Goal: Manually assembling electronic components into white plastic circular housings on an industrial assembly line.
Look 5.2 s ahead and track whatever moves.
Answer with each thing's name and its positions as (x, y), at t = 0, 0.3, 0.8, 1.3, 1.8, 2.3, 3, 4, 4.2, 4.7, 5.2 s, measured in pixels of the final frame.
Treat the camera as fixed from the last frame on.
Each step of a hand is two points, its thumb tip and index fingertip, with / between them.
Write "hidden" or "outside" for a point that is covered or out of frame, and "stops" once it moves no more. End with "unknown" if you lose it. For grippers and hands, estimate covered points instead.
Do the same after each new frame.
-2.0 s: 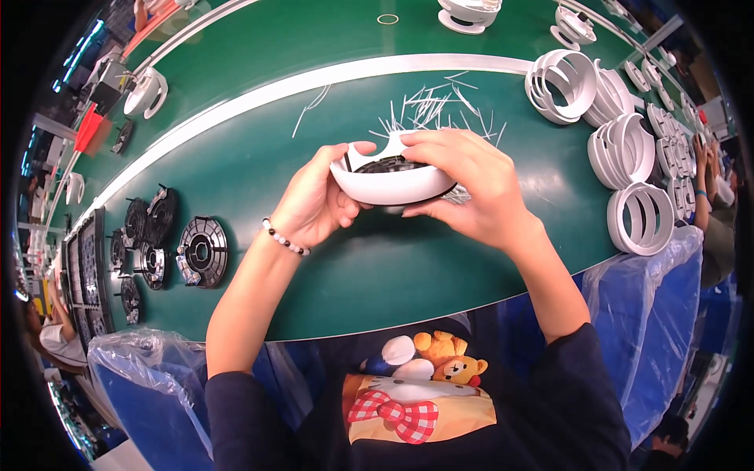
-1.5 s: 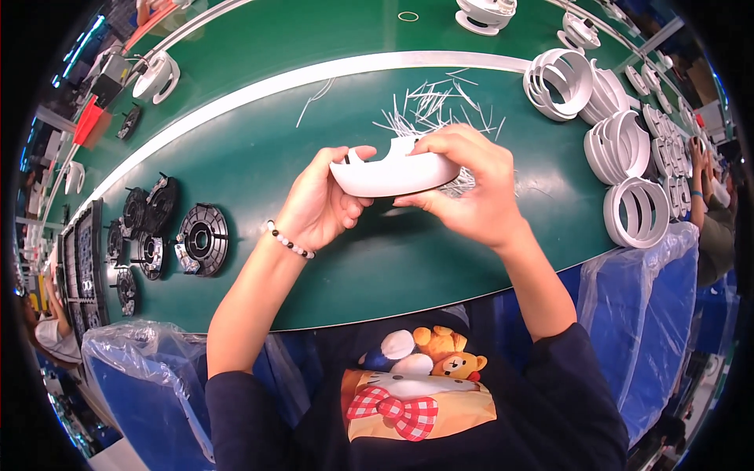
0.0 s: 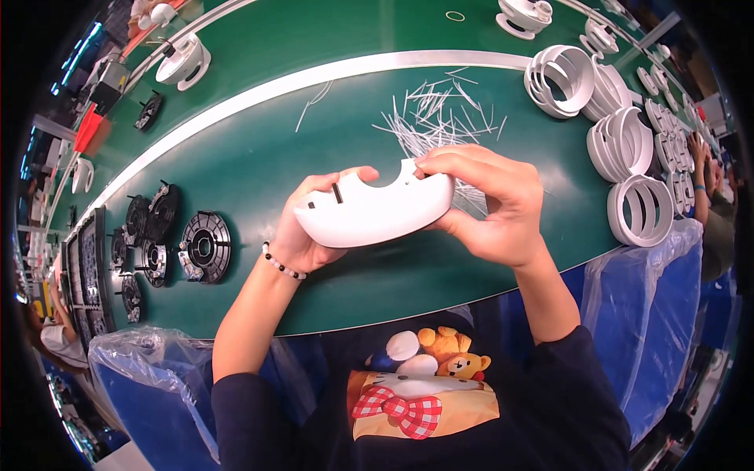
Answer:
white housing with black disc inside: (375, 210) (372, 199) (383, 182) (392, 181) (397, 185) (401, 214) (365, 159) (370, 84) (424, 28) outside outside
white plastic ring housing: (565, 77) (565, 77) (565, 77) (565, 77) (565, 77) (565, 77) (565, 77) (565, 77) (565, 77) (578, 92) (471, 82)
black disc with circuit board: (148, 111) (148, 111) (148, 111) (148, 111) (148, 111) (148, 111) (148, 111) (148, 111) (148, 111) (148, 111) (284, 39)
left hand: (331, 171)/(374, 172) (310, 184)/(330, 138) (329, 154)/(346, 148) (340, 242)/(339, 160) (425, 251)/(379, 149) (359, 307)/(345, 192) (252, 190)/(286, 137) (303, 68)/(332, 90) (344, 25)/(363, 42) outside (275, 41)/(260, 35)
right hand: (427, 210)/(428, 167) (474, 191)/(456, 94) (419, 115)/(427, 152) (428, 168)/(431, 145) (361, 214)/(411, 139) (518, 165)/(447, 162) (490, 129)/(414, 125) (475, 185)/(479, 143) (570, 114)/(581, 101) (593, 68)/(591, 61) (521, 53)/(509, 15)

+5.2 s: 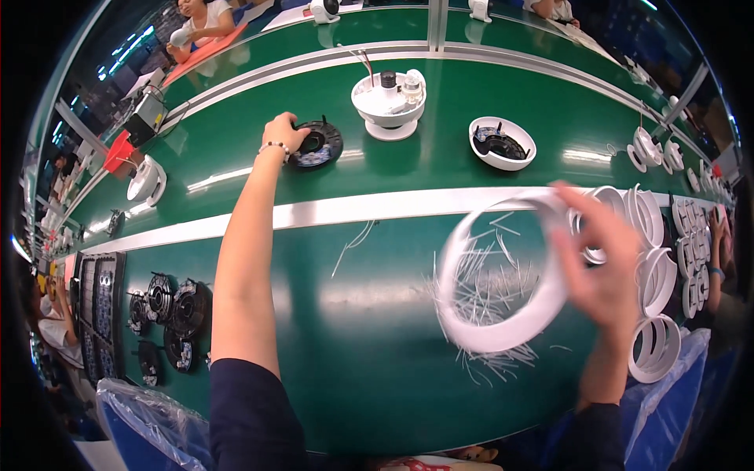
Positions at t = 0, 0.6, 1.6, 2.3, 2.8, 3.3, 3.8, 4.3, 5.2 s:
white plastic ring housing: (503, 274) (349, 361) (396, 321) (364, 353) (363, 348) (356, 346) (358, 335) (397, 168) (525, 159)
black disc with circuit board: (315, 144) (303, 212) (285, 271) (360, 348) (359, 345) (355, 342) (361, 334) (399, 167) (525, 159)
white plastic ring housing: (594, 224) (594, 224) (594, 224) (594, 224) (594, 224) (594, 224) (594, 224) (598, 215) (383, 401)
left hand: (307, 132)/(293, 120) (295, 212)/(278, 191) (292, 283)/(268, 263) (321, 301)/(369, 296) (311, 300)/(361, 292) (308, 297)/(366, 288) (330, 322)/(363, 290) (363, 143)/(380, 150) (234, 349)/(238, 318)
right hand: (562, 234)/(561, 191) (357, 373)/(383, 299) (387, 351)/(423, 254) (365, 388)/(393, 285) (363, 394)/(394, 282) (361, 385)/(373, 295) (347, 365)/(398, 282) (571, 250)/(582, 227) (384, 416)/(395, 420)

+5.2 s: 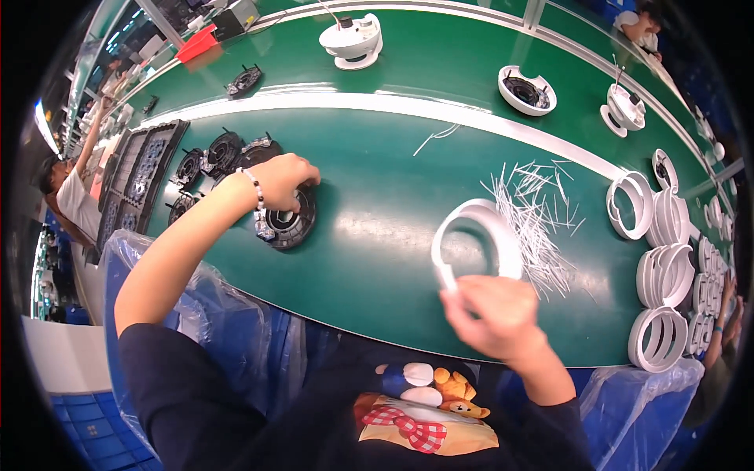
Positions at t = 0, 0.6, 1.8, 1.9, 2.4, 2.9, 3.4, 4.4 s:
white plastic ring housing: (477, 250) (446, 268) (444, 218) (444, 218) (437, 210) (427, 112) (420, 66) (473, 74)
black disc with circuit board: (286, 214) (422, 113) (442, 214) (443, 217) (438, 211) (429, 112) (422, 63) (473, 73)
black disc with circuit board: (244, 81) (244, 81) (244, 81) (244, 81) (244, 81) (244, 81) (244, 81) (333, 14)
left hand: (294, 211)/(311, 182) (399, 103)/(407, 86) (413, 173)/(454, 179) (406, 166)/(455, 179) (416, 186)/(453, 179) (398, 84)/(433, 93) (403, 55)/(371, 53) (345, 19)/(343, 16)
right hand: (451, 293)/(462, 296) (440, 308)/(452, 214) (430, 263)/(494, 171) (427, 262)/(493, 170) (412, 246)/(490, 171) (529, 200)/(569, 159) (618, 224)/(629, 205) (619, 225)/(619, 233)

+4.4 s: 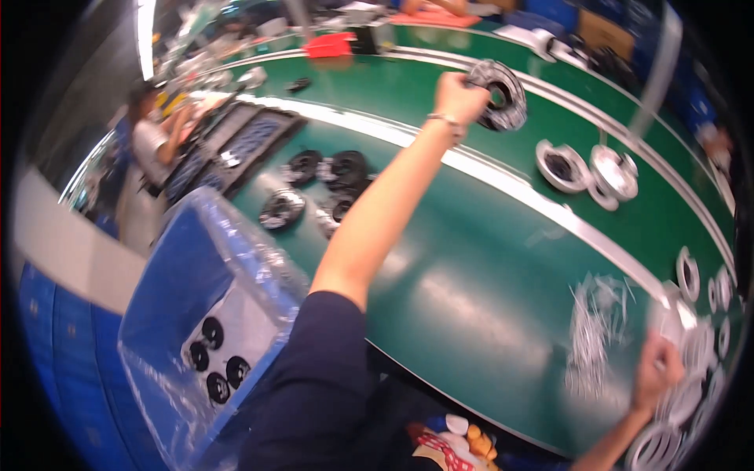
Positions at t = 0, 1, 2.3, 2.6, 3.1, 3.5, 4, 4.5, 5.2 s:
white plastic ring housing: (669, 318) (544, 281) (498, 291) (514, 243) (528, 149) (553, 158) stops
black disc with circuit board: (496, 97) (526, 270) (499, 291) (515, 247) (529, 149) (553, 158) stops
white plastic ring housing: hidden (666, 326) (666, 326) (666, 326) (669, 337) (667, 329) (529, 336) (520, 346) (575, 292)
black disc with circuit board: (377, 195) (377, 195) (377, 195) (377, 195) (377, 195) (380, 197) (437, 232) (471, 254) (590, 302)
left hand: (487, 94)/(483, 88) (529, 287)/(523, 241) (507, 253)/(539, 270) (527, 214)/(555, 229) (530, 135)/(528, 145) (393, 181)/(401, 153) (432, 234)/(451, 202) (455, 242)/(447, 237) (544, 245)/(575, 266)
right hand: (655, 336)/(653, 342) (545, 297)/(597, 266) (485, 324)/(559, 266) (514, 310)/(587, 268) (658, 361)/(668, 352) (650, 349)/(654, 347) (498, 370)/(507, 365) (508, 387)/(536, 311) (542, 317)/(612, 275)

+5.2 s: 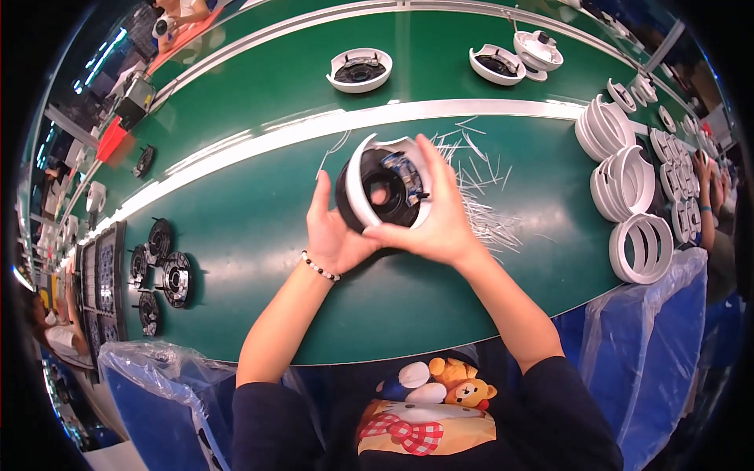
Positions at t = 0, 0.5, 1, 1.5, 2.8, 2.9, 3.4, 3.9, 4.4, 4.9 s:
white plastic ring housing: (389, 184) (367, 218) (364, 214) (357, 184) (373, 195) (366, 202) (364, 214) (365, 226) (361, 244) (362, 235)
black disc with circuit board: (381, 191) (359, 219) (360, 213) (360, 188) (361, 202) (356, 209) (358, 215) (365, 219) (367, 231) (362, 255)
left hand: (322, 167)/(380, 157) (329, 185)/(372, 175) (328, 192)/(371, 175) (307, 162)/(353, 154) (331, 191)/(362, 183) (323, 195)/(356, 186) (330, 195)/(367, 199) (342, 192)/(376, 201) (333, 206)/(389, 210) (337, 215)/(388, 226)
right hand: (372, 233)/(426, 136) (368, 267)/(378, 166) (362, 262)/(388, 161) (376, 239)/(373, 185) (385, 229)/(376, 202) (396, 222)/(383, 199) (387, 240)/(382, 208) (396, 241)/(394, 212) (406, 248)/(406, 211) (408, 244)/(408, 203)

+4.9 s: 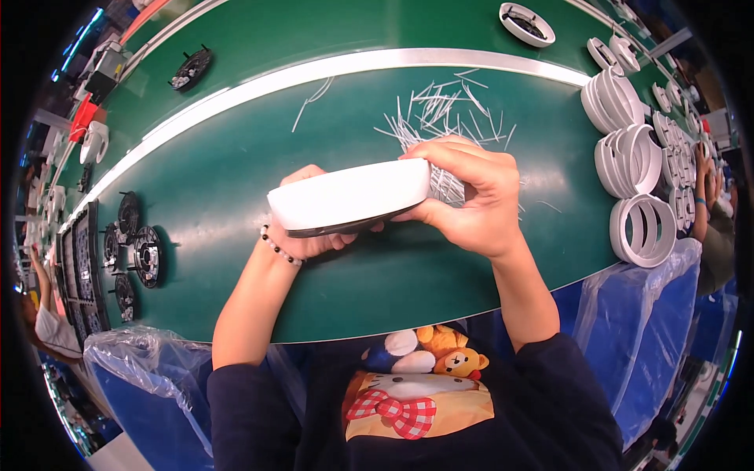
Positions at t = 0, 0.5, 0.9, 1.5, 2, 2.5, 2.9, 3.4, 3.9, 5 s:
white plastic ring housing: (349, 197) (369, 192) (368, 189) (381, 158) (361, 176) (377, 131) (369, 149) (401, 177) (376, 161) (370, 137)
black disc with circuit board: (350, 224) (379, 211) (373, 210) (381, 189) (364, 208) (385, 168) (373, 183) (396, 179) (377, 163) (368, 135)
left hand: (319, 172)/(379, 185) (336, 175)/(381, 180) (331, 174)/(375, 180) (310, 145)/(371, 174) (345, 213)/(315, 150) (341, 194)/(311, 128) (339, 184)/(308, 139) (361, 215)/(337, 183) (299, 182)/(303, 125) (324, 94)/(336, 102)
right hand: (405, 209)/(408, 160) (389, 218)/(383, 149) (376, 213)/(384, 156) (410, 184)/(420, 122) (394, 200)/(407, 135) (451, 147)/(441, 104) (407, 180)/(424, 120) (535, 115)/(410, 102) (419, 133)/(402, 114) (463, 148)/(474, 110)

